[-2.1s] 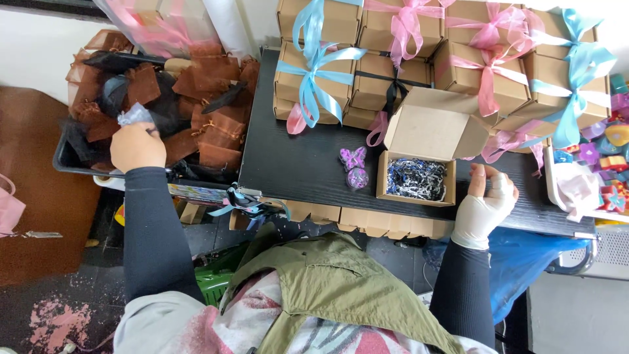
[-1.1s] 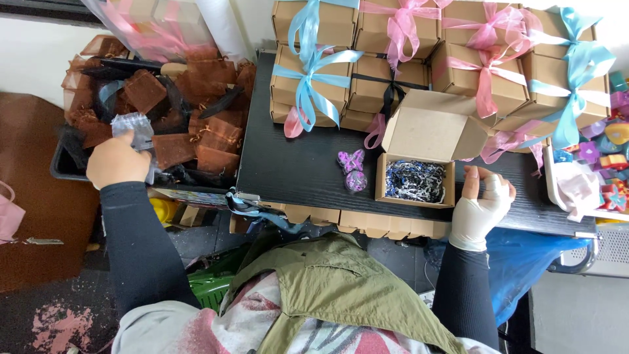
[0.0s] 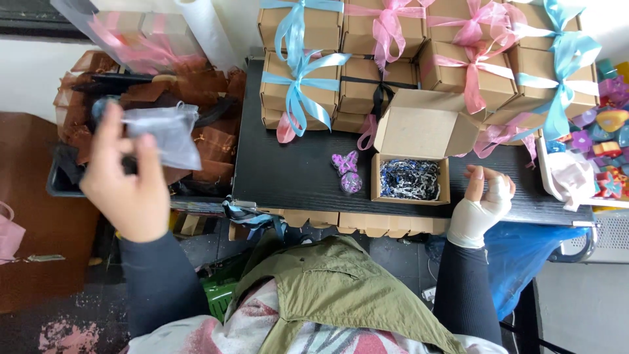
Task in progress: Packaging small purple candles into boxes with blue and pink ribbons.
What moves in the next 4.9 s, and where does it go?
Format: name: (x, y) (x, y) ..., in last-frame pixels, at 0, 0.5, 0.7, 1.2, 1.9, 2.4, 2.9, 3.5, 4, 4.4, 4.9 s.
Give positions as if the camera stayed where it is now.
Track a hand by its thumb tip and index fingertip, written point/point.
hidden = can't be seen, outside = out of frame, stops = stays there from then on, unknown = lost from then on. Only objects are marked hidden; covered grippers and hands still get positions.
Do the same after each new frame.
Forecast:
round purple candle: (350, 183) (350, 183) (350, 183) (350, 183) (348, 177) (390, 214) (388, 222) (394, 240) (386, 235) (397, 239) (419, 216)
grey organza pouch: (162, 135) (377, 190) (382, 201) (373, 236) (321, 202) (372, 214) (392, 229) (407, 237) (398, 232) (407, 237) (426, 212)
grey organza pouch: (172, 133) (190, 126) stops
black organza pouch: (129, 164) hidden hidden hidden (304, 210) (348, 213) hidden hidden hidden hidden hidden
left hand: (143, 142)/(114, 110) (362, 197)/(358, 160) (380, 210)/(371, 166) (387, 264)/(395, 245) (317, 213)/(313, 194) (361, 215)/(362, 202) (404, 249)/(399, 222) (392, 217)/(410, 222) (392, 197)/(409, 196) (385, 192)/(404, 188) (405, 195)/(403, 177)
right hand: (476, 169)/(469, 172) (388, 216)/(404, 182) (385, 204)/(400, 194) (398, 238)/(403, 230) (351, 187)/(361, 175) (394, 235)/(405, 198) (409, 252)/(418, 230) (425, 246)/(439, 228) (412, 229)/(425, 224) (477, 254)/(491, 251) (424, 214)/(426, 206)

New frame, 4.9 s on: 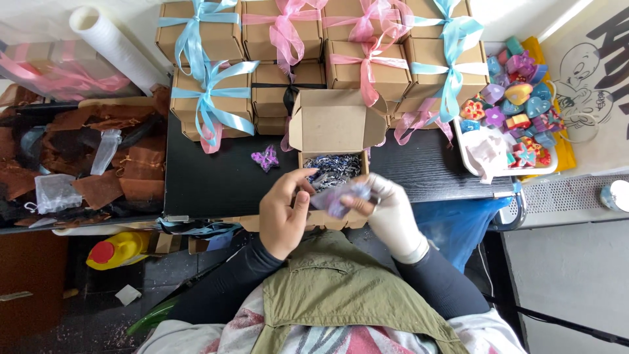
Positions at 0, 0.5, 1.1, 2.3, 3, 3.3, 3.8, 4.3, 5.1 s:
round purple candle: (339, 205) (323, 178) stops
purple butterfly candle: (264, 157) (264, 157) (269, 154) (364, 227) (347, 236) (341, 239) (344, 246) (360, 221) (337, 217)
grey organza pouch: (337, 201) (321, 174) stops
black organza pouch: hidden hidden hidden (292, 202) (308, 199) (319, 205) (321, 218) (320, 215) (327, 216)
left hand: (309, 187)/(312, 169) (311, 200)/(309, 194) (280, 166)/(256, 136) (288, 181)/(297, 157) (306, 187)/(310, 202) (310, 184)/(315, 208) (325, 243)/(331, 196) (322, 230)/(324, 202) (350, 239)/(336, 193)
right hand: (343, 202)/(345, 193) (317, 177)/(320, 158) (340, 181)/(351, 168) (379, 247)/(360, 207) (348, 264)/(344, 215) (346, 274)/(342, 221) (356, 284)/(345, 223) (371, 257)/(365, 199) (337, 248)/(335, 188)

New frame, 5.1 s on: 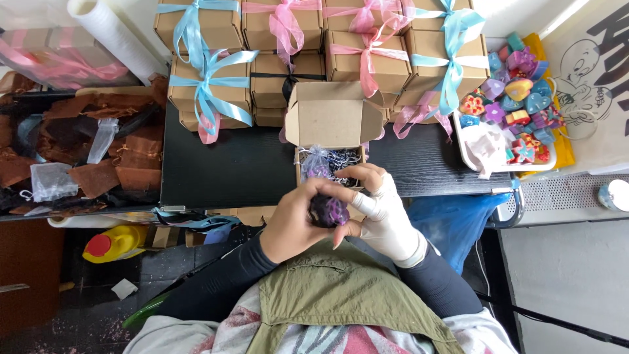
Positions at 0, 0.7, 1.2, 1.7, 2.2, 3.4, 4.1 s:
purple butterfly candle: (332, 210) (329, 201) (329, 240) (315, 217) (306, 223) (340, 170) (346, 167)
black organza pouch: (323, 210) (322, 209) (331, 231) (320, 213) (308, 221) (343, 167) (347, 166)
left hand: (346, 234)/(332, 188) (344, 236)/(337, 199) (326, 225)/(351, 204) (313, 187)/(330, 186) (295, 172)/(306, 181) (317, 191)/(311, 188) (338, 186)/(342, 167)
right hand: (333, 242)/(331, 182) (333, 238)/(341, 216) (340, 235)/(351, 218) (342, 214)/(351, 210) (344, 262)/(357, 259) (349, 160)/(357, 159) (359, 171)/(378, 163)

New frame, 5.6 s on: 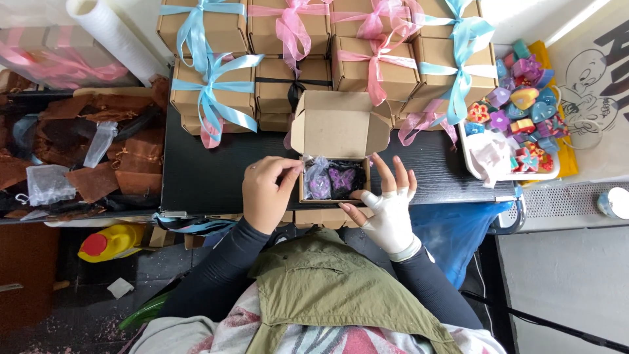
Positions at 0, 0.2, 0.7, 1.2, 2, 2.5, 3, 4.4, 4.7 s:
small cardboard box: (335, 167) (336, 169) (335, 161) (334, 164) (341, 194) (330, 214) (350, 252) (336, 206) (328, 182)
purple butterfly candle: (341, 179) (341, 179) hidden hidden (345, 196) hidden hidden hidden hidden
black organza pouch: (346, 178) (346, 178) hidden hidden (350, 197) hidden hidden hidden hidden
left hand: (300, 167)/(298, 166) (307, 175)/(306, 173) (315, 193)/(309, 169) (318, 206)/(288, 160) (320, 216)/(303, 161) (311, 223)/(305, 190) (326, 284)/(320, 231) (319, 228)/(319, 218) (303, 201)/(323, 188)
right hand: (342, 209)/(354, 200) (341, 212)/(354, 204) (294, 201)/(305, 159) (295, 202)/(310, 170) (410, 220)/(380, 161) (346, 242)/(367, 201) (361, 267)/(392, 244) (360, 219)/(374, 209) (357, 206)/(337, 195)

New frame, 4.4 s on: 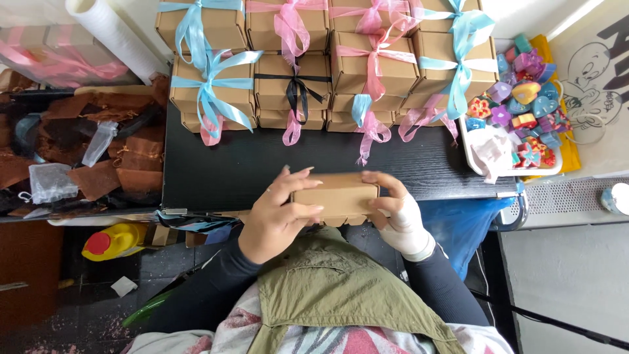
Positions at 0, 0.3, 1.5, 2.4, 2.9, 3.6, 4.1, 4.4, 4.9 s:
small cardboard box: (335, 196) (328, 173) (329, 151) (329, 153) (329, 153) (329, 153) (329, 153) (328, 154) (333, 163)
black ribbon: hidden hidden (159, 210) (267, 239) (330, 218) (381, 194) (317, 207) (313, 218) (311, 202)
left hand: (318, 218)/(318, 208) (303, 193)/(323, 179) (162, 216)/(157, 215) (263, 251)/(261, 243) (322, 223)/(319, 224) (301, 202)/(296, 197) (275, 221)/(284, 219) (276, 223)/(294, 214) (283, 191)/(298, 168)
right hand: (360, 210)/(374, 200) (358, 199)/(337, 186) (333, 182)/(340, 163) (334, 194)/(345, 168) (340, 250)/(321, 209) (462, 189)/(474, 180) (400, 205)/(405, 187) (349, 186)/(356, 145) (335, 198)/(365, 151)

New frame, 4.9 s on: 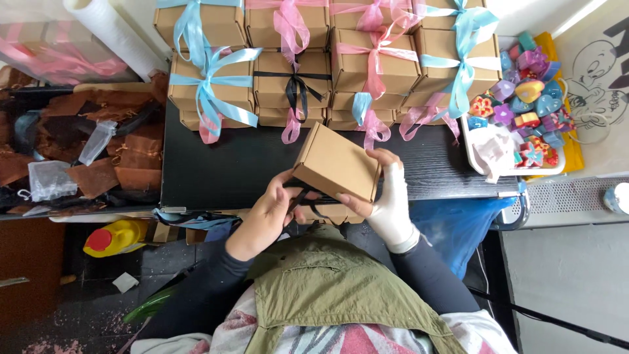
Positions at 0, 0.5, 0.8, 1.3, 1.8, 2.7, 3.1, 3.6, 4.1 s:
small cardboard box: (337, 164) (302, 197) (278, 208) (259, 240) (285, 233) (299, 222) (288, 200) (307, 188) (316, 184)
black ribbon: (314, 204) (348, 218) (322, 218) (342, 220) (394, 190) (340, 201) (337, 198) (347, 183) (346, 176)
left hand: (287, 193)/(301, 169) (270, 177)/(299, 165) (258, 181)/(295, 191) (225, 194)/(278, 192) (266, 207)/(292, 197) (285, 179)/(343, 183) (255, 173)/(299, 159) (299, 168)/(290, 155) (295, 169)/(270, 140)
right hand: (339, 199)/(369, 151) (389, 213)/(363, 168) (344, 224)/(338, 235) (379, 218)/(388, 224) (388, 193)/(399, 196) (344, 214)/(340, 202) (351, 212)/(361, 208) (364, 183)/(370, 195) (360, 186)/(370, 196)

